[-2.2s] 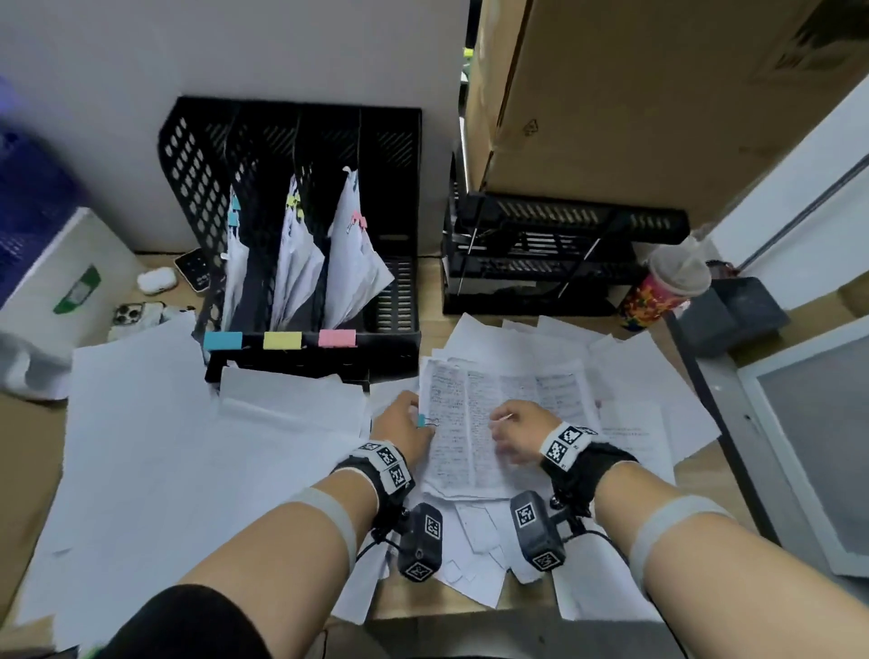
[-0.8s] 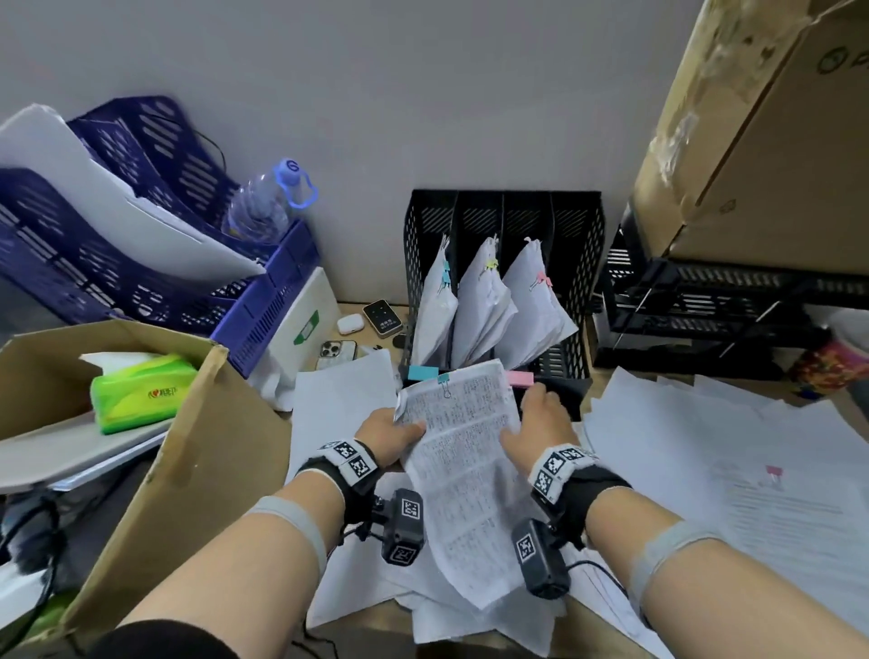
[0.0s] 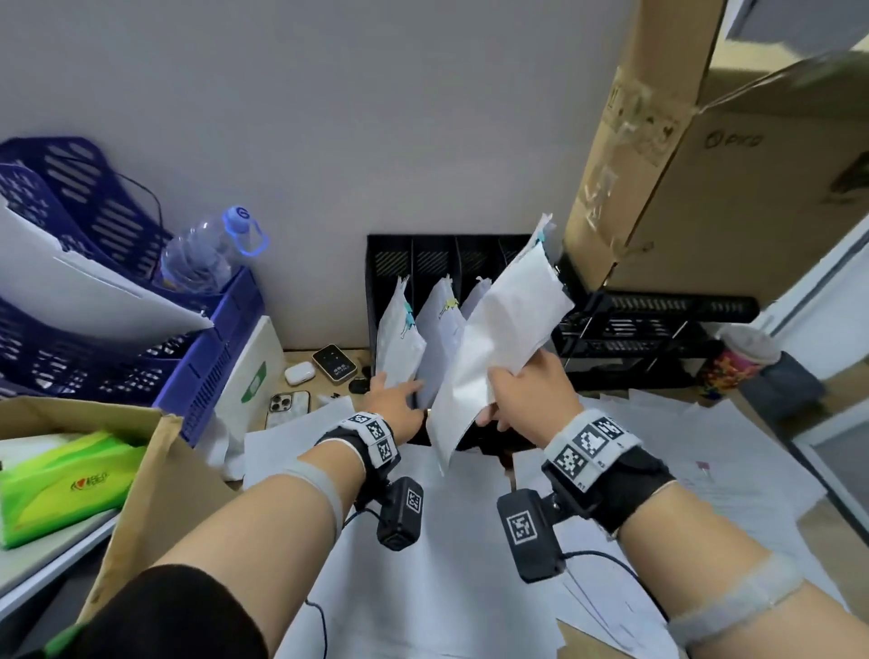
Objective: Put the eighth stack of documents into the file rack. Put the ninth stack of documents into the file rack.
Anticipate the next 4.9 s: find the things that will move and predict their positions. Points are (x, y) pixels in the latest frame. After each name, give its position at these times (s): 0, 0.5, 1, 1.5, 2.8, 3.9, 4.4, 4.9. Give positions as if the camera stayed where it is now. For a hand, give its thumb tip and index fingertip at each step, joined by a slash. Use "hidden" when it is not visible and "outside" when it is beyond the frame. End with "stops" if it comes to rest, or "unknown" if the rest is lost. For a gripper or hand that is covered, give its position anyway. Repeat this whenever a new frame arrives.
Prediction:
printed document with blue clip: (500, 337) (428, 336) (397, 302) (402, 339) hidden (402, 345) stops
printed document with pink clip: (726, 503) (726, 503) (726, 503) (726, 503) (720, 551) (472, 527) (511, 485) (578, 374)
left hand: (419, 409)/(419, 381) (396, 390)/(388, 351) (384, 390)/(378, 344) (408, 392)/(400, 360) (702, 517)/(695, 508) (421, 498)/(423, 485) (495, 451)/(510, 440) (539, 393)/(543, 375)
right hand: (499, 373)/(491, 374) (436, 357)/(424, 353) (408, 325)/(401, 331) (422, 392)/(413, 394) (810, 546)/(808, 528) (528, 496)/(513, 487) (469, 494)/(509, 456) (624, 380)/(617, 384)

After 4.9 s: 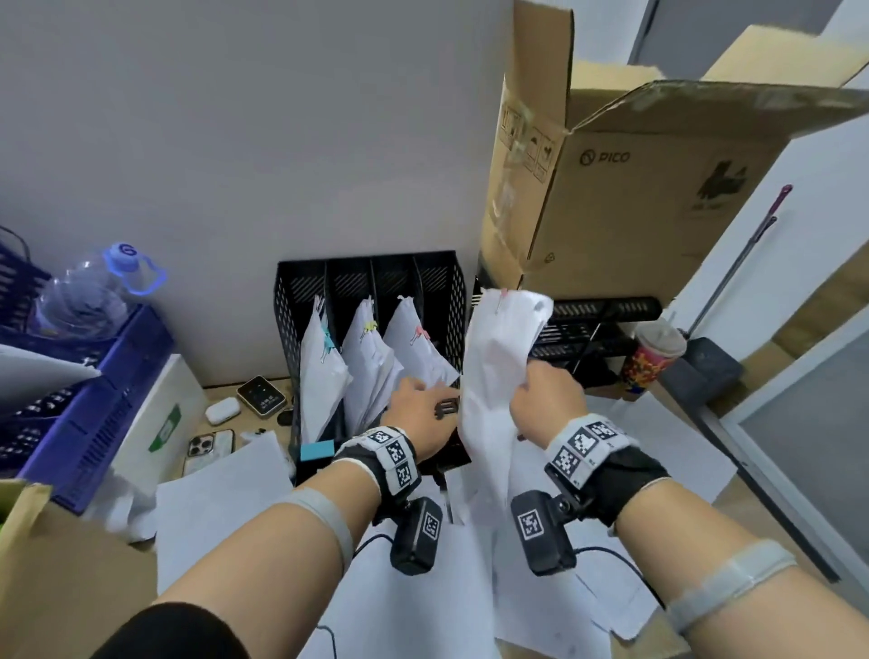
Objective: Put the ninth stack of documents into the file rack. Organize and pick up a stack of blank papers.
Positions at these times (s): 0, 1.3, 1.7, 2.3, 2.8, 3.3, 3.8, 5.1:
printed document with pink clip: (494, 387) (411, 356) (420, 355) stops
stack of blank white papers: (394, 584) (394, 584) (380, 590) (391, 582) (362, 598) (284, 608) (309, 596) (385, 607)
left hand: (457, 411)/(461, 392) (390, 419)/(396, 382) (317, 572)/(285, 545) (304, 553)/(301, 582) (308, 593)/(311, 579) (208, 623)/(187, 623) (248, 646)/(177, 640) (344, 657)/outside
right hand: (528, 393)/(522, 398) (420, 412)/(422, 420) (432, 569)/(436, 530) (462, 549)/(471, 538) (408, 580)/(415, 564) (401, 567)/(402, 575) (440, 546)/(460, 520) (444, 571)/(456, 532)

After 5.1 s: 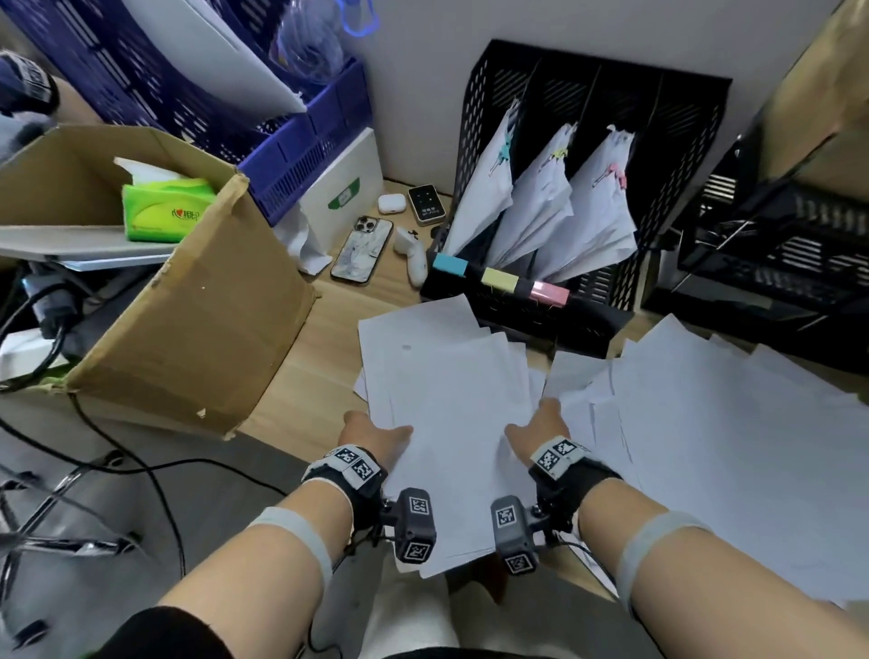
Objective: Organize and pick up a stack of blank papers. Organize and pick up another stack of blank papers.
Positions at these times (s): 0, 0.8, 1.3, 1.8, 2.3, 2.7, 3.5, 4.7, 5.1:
stack of blank white papers: (451, 421) (455, 258) (490, 300) (506, 301) (517, 312) (504, 319) (493, 316) (403, 415) (408, 379)
left hand: (405, 431)/(369, 428) (420, 307)/(394, 276) (448, 312)/(398, 280) (448, 317)/(439, 301) (466, 320)/(452, 299) (466, 323)/(451, 301) (450, 296)/(440, 284) (370, 366)/(347, 346) (566, 394)/(570, 392)
right hand: (514, 427)/(543, 406) (538, 332)/(538, 339) (575, 315)/(572, 303) (589, 341)/(601, 318) (611, 339)/(612, 348) (581, 350)/(572, 366) (554, 350)/(546, 324) (464, 447)/(464, 439) (687, 489)/(688, 473)

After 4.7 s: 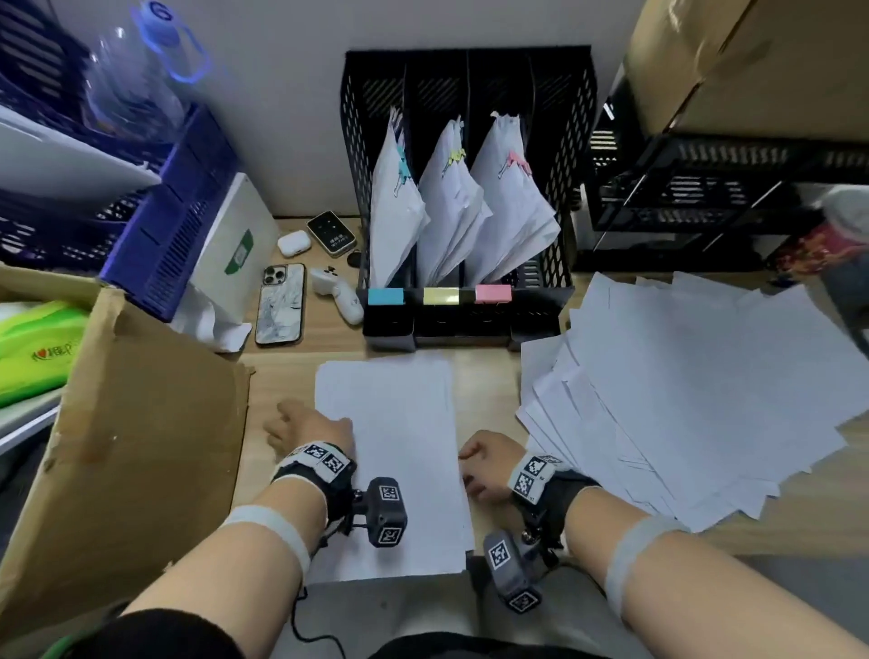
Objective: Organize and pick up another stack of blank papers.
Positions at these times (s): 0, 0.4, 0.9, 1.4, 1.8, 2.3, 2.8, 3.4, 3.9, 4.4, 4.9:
stack of blank white papers: (391, 462) (334, 371) stops
stack of blank white papers: (706, 387) (706, 387) (743, 395) (769, 389) (796, 389) (786, 432) (774, 437) (826, 402) (801, 420) (708, 413) (720, 361)
left hand: (340, 429)/(307, 417) (542, 385)/(545, 382) (626, 403)/(590, 379) (637, 397)/(613, 367) (658, 390)/(633, 372) (675, 409)/(652, 392) (676, 434)/(668, 422) (684, 393)/(680, 375) (648, 375)/(643, 348) (661, 393)/(622, 361) (644, 346)/(664, 325)
right hand: (467, 473)/(463, 465) (671, 430)/(666, 414) (749, 435)/(762, 430) (763, 415)/(750, 413) (804, 437)/(794, 444) (805, 507)/(796, 496) (780, 522)/(797, 510) (866, 479)/(842, 477) (842, 486)/(834, 462) (708, 466)/(707, 472) (739, 470)/(768, 470)

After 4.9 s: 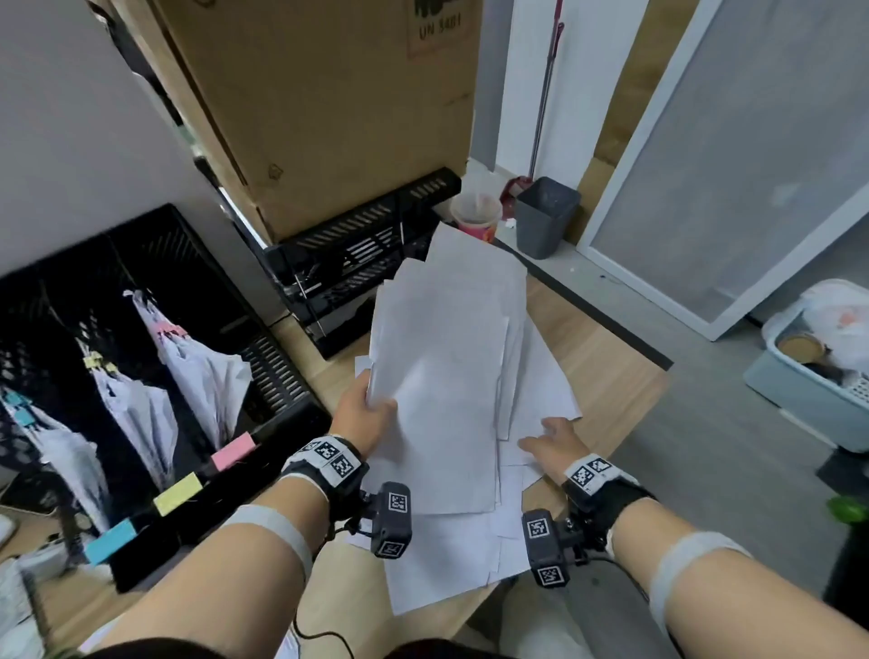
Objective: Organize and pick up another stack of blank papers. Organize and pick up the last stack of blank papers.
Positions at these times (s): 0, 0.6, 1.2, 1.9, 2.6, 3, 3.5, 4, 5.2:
stack of blank white papers: (441, 380) (459, 348) (456, 376) (270, 645) outside outside stops
stack of blank white papers: (468, 537) (468, 537) (468, 537) (468, 537) (468, 537) (468, 537) (462, 422) (463, 396) (474, 358)
left hand: (390, 403)/(394, 376) (416, 369)/(386, 336) (406, 371)/(402, 357) outside outside (245, 588)/(249, 573) (417, 483)/(367, 473) (390, 464)/(399, 458) (422, 355)/(411, 346)
right hand: (519, 443)/(542, 421) (518, 368)/(529, 331) (512, 388)/(507, 387) (346, 615)/(335, 623) outside/(266, 655) (351, 580)/(352, 545) (539, 439)/(536, 419) (535, 373)/(537, 374) (493, 299)/(480, 293)

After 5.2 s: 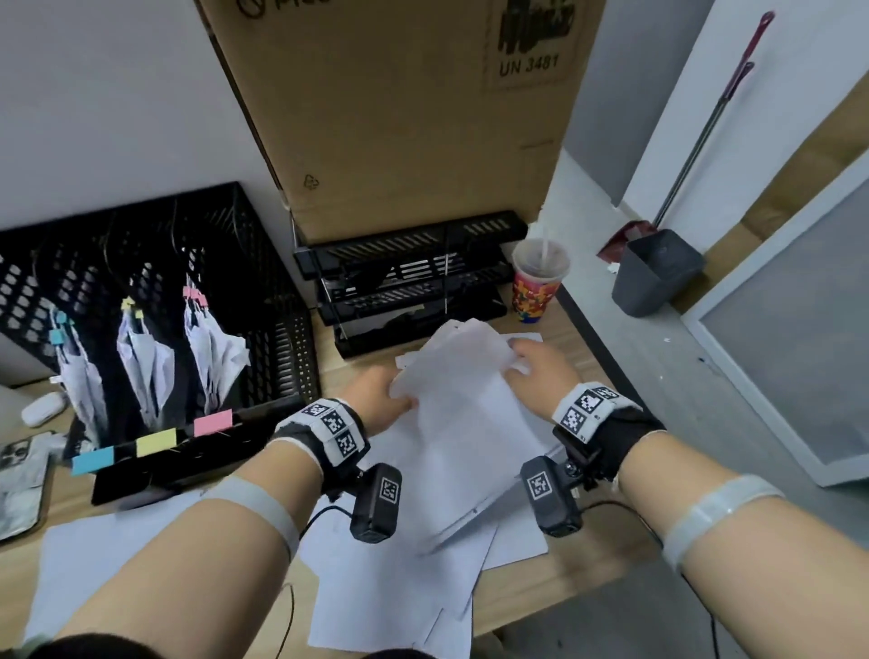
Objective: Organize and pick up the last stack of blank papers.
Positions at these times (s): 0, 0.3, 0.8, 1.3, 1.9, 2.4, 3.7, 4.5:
stack of blank white papers: (459, 428) (415, 481) (350, 546) (455, 454) (478, 406) (457, 307) (383, 568) hidden
left hand: (414, 399)/(411, 384) (368, 463)/(365, 457) (379, 485)/(369, 467) (393, 460)/(372, 435) (416, 438)/(412, 434) (395, 355)/(383, 336) (396, 407)/(370, 388) (88, 608)/(93, 584)
right hand: (510, 369)/(502, 356) (524, 475)/(530, 482) (474, 504)/(473, 508) (557, 423)/(564, 416) (515, 424)/(522, 407) (505, 313)/(509, 290) (478, 428)/(472, 420) (217, 597)/(204, 582)

